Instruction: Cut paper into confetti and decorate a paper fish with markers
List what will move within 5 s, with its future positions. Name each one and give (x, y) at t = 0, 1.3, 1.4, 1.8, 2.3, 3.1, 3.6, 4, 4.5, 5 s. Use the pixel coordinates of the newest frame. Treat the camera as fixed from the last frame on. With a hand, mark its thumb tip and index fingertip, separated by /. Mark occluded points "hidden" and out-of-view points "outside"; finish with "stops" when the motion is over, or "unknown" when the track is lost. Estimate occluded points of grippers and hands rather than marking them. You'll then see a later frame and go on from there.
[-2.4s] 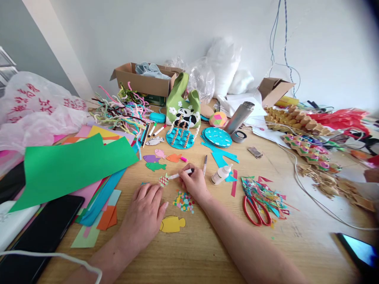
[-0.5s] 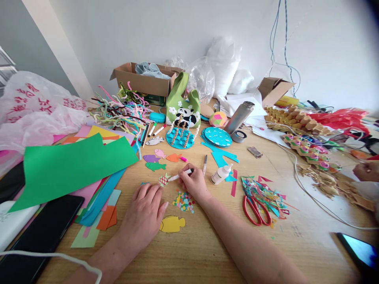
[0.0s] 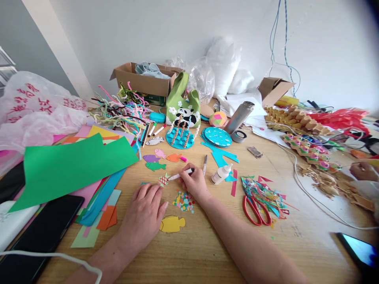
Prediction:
white marker with pink tip: (181, 174) (180, 174) (180, 174) (179, 177) (179, 177) (181, 171) (179, 175) (188, 169) stops
left hand: (165, 201)/(165, 190) (165, 201)/(164, 190) (165, 201)/(164, 190) (165, 201)/(164, 190) (165, 201)/(164, 190) (152, 194)/(162, 176) (150, 192)/(158, 173) (149, 191)/(159, 182) (146, 193)/(157, 184) (148, 194)/(159, 187)
right hand: (180, 173)/(183, 174) (179, 172)/(182, 173) (179, 173)/(182, 173) (179, 175)/(182, 175) (178, 175)/(181, 175) (175, 174)/(171, 175) (173, 180)/(170, 183) (182, 175)/(177, 167) (183, 171)/(180, 160) (186, 166)/(182, 166)

